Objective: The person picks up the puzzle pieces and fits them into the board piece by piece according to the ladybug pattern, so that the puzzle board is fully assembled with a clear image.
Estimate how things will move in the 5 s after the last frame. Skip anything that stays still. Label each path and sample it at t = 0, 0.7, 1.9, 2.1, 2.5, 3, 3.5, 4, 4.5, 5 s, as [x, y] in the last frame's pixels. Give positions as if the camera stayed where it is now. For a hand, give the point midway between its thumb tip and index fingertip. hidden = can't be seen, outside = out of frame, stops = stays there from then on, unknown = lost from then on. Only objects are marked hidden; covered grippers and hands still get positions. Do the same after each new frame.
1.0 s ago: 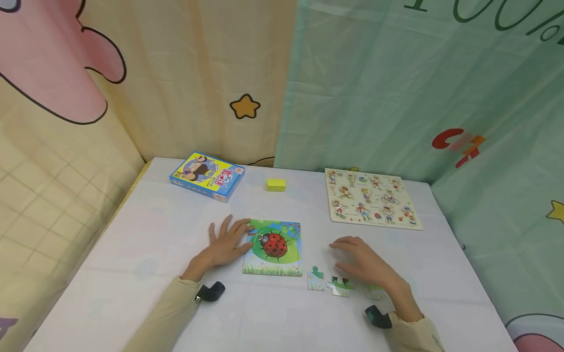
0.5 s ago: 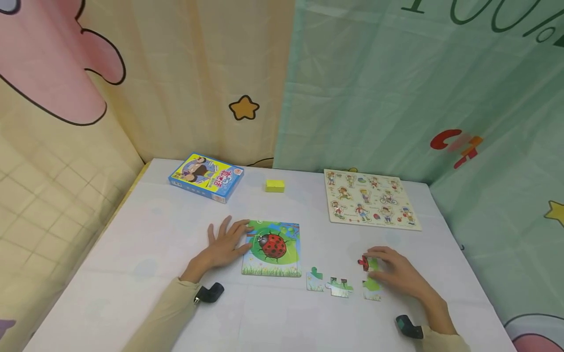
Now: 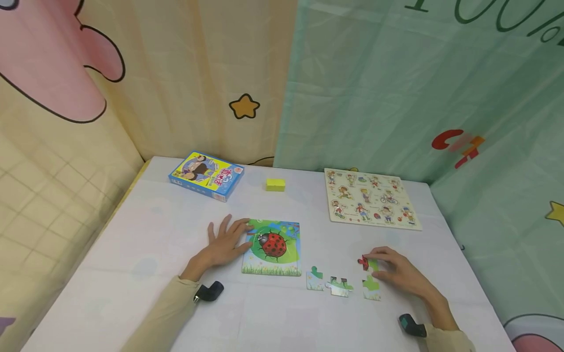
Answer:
red and green ladybug puzzle piece: [368, 263] [368, 262] [307, 248] [300, 248] [290, 247] stops
right hand: [367, 268] [366, 266] [306, 254] [300, 254] [290, 254] stops

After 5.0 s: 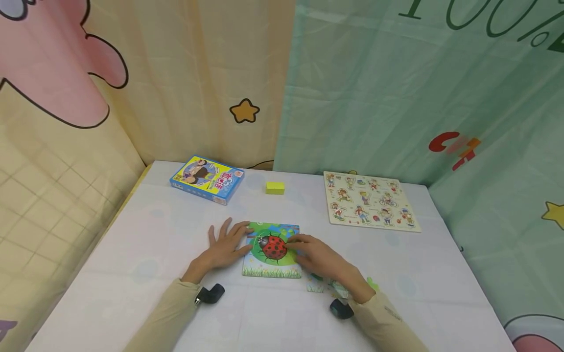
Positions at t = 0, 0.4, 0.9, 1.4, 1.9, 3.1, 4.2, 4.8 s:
white and dark green corner puzzle piece: [315, 284] [315, 284] [315, 281] [314, 281] [315, 280] [280, 267] [259, 265] [253, 265]
right hand: [289, 255] [301, 267] [309, 281] [311, 283] [312, 283] [277, 271] [253, 267] [252, 265]

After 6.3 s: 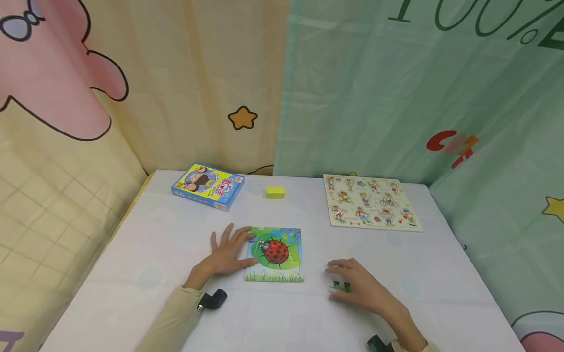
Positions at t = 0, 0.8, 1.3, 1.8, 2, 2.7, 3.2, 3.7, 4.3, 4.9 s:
grass edge puzzle piece with ladybug legs: [340, 287] [342, 287] [339, 285] [325, 275] [316, 270] [277, 267] [274, 269] stops
right hand: [326, 287] [334, 291] [333, 289] [317, 280] [307, 275] [271, 272] stops

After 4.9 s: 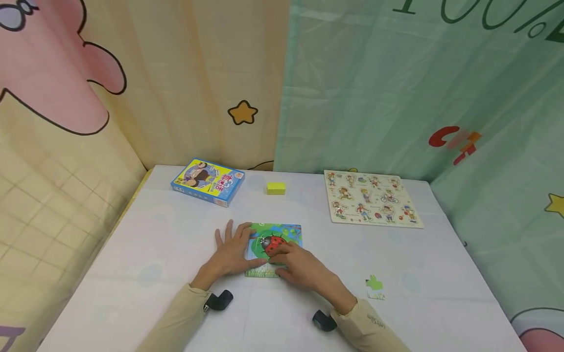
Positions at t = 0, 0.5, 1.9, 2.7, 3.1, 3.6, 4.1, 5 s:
light green corner puzzle piece: [375, 287] [375, 287] [368, 284] [302, 260] [293, 259] [293, 260] [295, 258] [293, 262]
right hand: [271, 269] [298, 275] [358, 288] [293, 266] [283, 265] [284, 265] [286, 263] [282, 268]

